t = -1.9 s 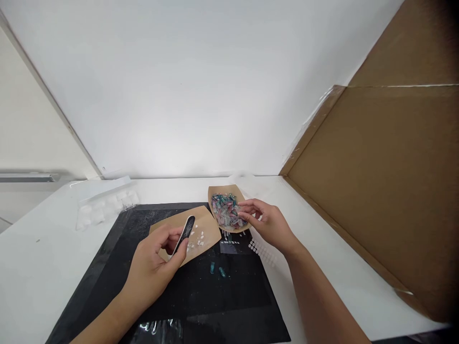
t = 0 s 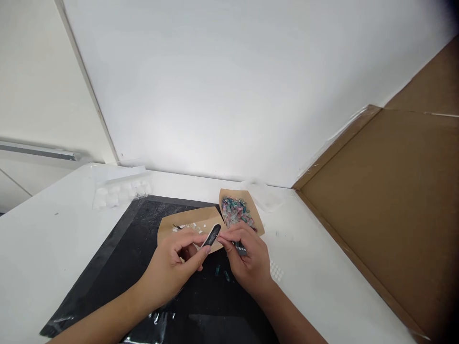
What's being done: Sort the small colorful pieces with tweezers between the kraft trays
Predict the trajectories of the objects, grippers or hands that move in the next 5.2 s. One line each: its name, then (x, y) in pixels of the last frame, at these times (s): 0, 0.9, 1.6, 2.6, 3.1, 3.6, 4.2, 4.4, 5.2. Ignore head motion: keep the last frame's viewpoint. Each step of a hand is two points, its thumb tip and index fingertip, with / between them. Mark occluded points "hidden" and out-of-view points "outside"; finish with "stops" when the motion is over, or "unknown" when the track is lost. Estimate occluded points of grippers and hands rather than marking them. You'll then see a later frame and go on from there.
black nail file: (209, 241) (208, 240) (205, 239) (201, 232) (198, 225) (197, 228) (194, 229) (192, 218) (186, 222)
small translucent nail tip: (217, 237) (215, 235) (207, 243) (241, 213) (255, 211) hidden hidden hidden hidden
left hand: (209, 247)/(212, 243) (208, 245)/(209, 256) (208, 245)/(209, 255) (202, 241)/(205, 238) (198, 234)/(201, 226) (194, 236)/(201, 227) (194, 235)/(199, 228) (193, 226)/(196, 215) (188, 228)/(192, 217)
right hand: (224, 238)/(220, 240) (223, 238)/(220, 242) (219, 240)/(217, 250) (245, 216)/(242, 216) (258, 212)/(254, 211) (259, 211)/(249, 207) (256, 213)/(248, 207) (257, 214)/(248, 207) (246, 211)/(243, 213)

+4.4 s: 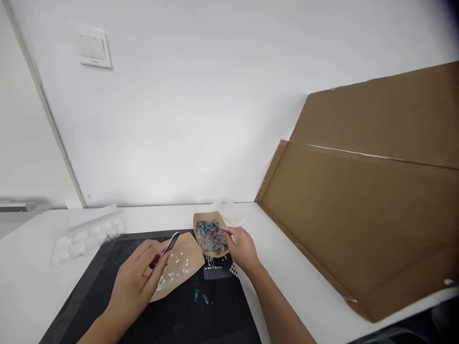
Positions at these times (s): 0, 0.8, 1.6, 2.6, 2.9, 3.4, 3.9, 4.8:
black nail file: (166, 249) (162, 255) (155, 260) (153, 255) stops
left hand: (167, 256)/(171, 245) (164, 261)/(167, 249) (163, 259)/(164, 250) (160, 257)/(160, 249) (161, 255)/(160, 249) (160, 252)/(158, 246) stops
right hand: (227, 233)/(220, 229) (218, 233)/(216, 234) (222, 232)/(221, 239) (216, 244)/(212, 229) (215, 248)/(211, 234) (218, 233)/(215, 230) (217, 233)/(214, 226) (222, 229)/(219, 229)

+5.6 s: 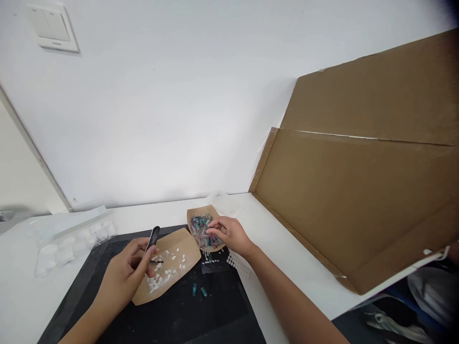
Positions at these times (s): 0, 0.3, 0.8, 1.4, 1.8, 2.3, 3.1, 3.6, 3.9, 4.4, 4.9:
black nail file: (148, 248) (148, 268) (146, 273) (146, 273) (147, 276) (148, 279) (155, 292) (155, 297) (155, 299) (155, 301) (155, 303)
small translucent nail tip: hidden hidden hidden hidden (210, 222) (207, 225) (180, 254) (181, 253) (181, 252) (179, 256) (174, 264)
left hand: (156, 250)/(154, 244) (159, 250)/(156, 247) (160, 249)/(156, 247) (158, 251)/(156, 247) (161, 250)/(159, 248) (163, 255)/(166, 249) (176, 264)/(179, 259) (178, 266)/(180, 255) (178, 268)/(181, 262) (179, 269)/(182, 267) (178, 270)/(182, 269)
right hand: (207, 231)/(209, 228) (207, 230)/(207, 230) (212, 223)/(208, 223) (210, 224)/(208, 222) (212, 220)/(211, 219) (207, 227)/(207, 227) (185, 254)/(182, 257) (184, 253)/(183, 253) (183, 254)/(182, 252) (182, 258)/(181, 258) (180, 264)/(181, 267)

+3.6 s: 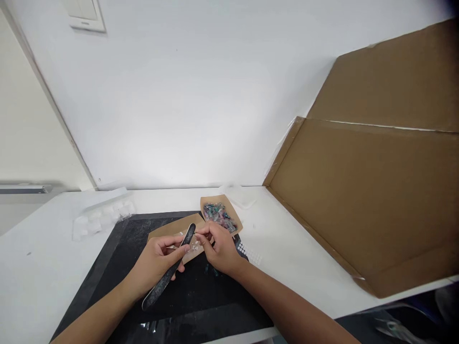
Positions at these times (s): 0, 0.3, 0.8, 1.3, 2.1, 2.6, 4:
small translucent nail tip: (195, 234) (195, 234) (194, 237) (189, 244) (191, 243) (192, 240) (197, 234)
left hand: (193, 245)/(194, 236) (193, 247)/(195, 242) (194, 248)/(195, 247) (193, 249)/(196, 249) (192, 249)/(195, 250) (191, 248)/(195, 245) (191, 250)/(195, 243)
right hand: (198, 235)/(197, 235) (197, 235)/(196, 234) (197, 239)/(195, 239) (194, 244)/(195, 247) (196, 242)/(196, 246) (197, 239)/(197, 242) (202, 235)/(201, 236)

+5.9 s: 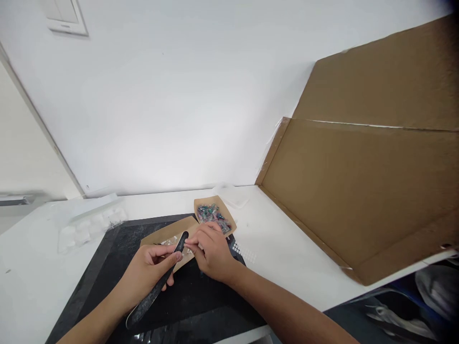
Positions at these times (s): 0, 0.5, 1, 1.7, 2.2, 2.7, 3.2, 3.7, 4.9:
black nail file: (161, 281) (162, 281) (164, 281) (166, 287) (166, 281) (165, 283) (167, 279) (163, 277) (168, 272)
right hand: (189, 242)/(189, 245) (186, 242)/(184, 232) (189, 243)/(188, 247) (191, 243)/(192, 249) (190, 241)/(191, 247) (189, 245)/(194, 254) (188, 246)/(189, 251) stops

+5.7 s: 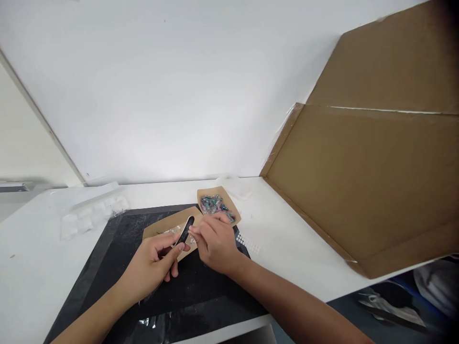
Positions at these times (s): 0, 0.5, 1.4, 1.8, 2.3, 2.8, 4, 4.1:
black nail file: (174, 257) (173, 255) (178, 248) stops

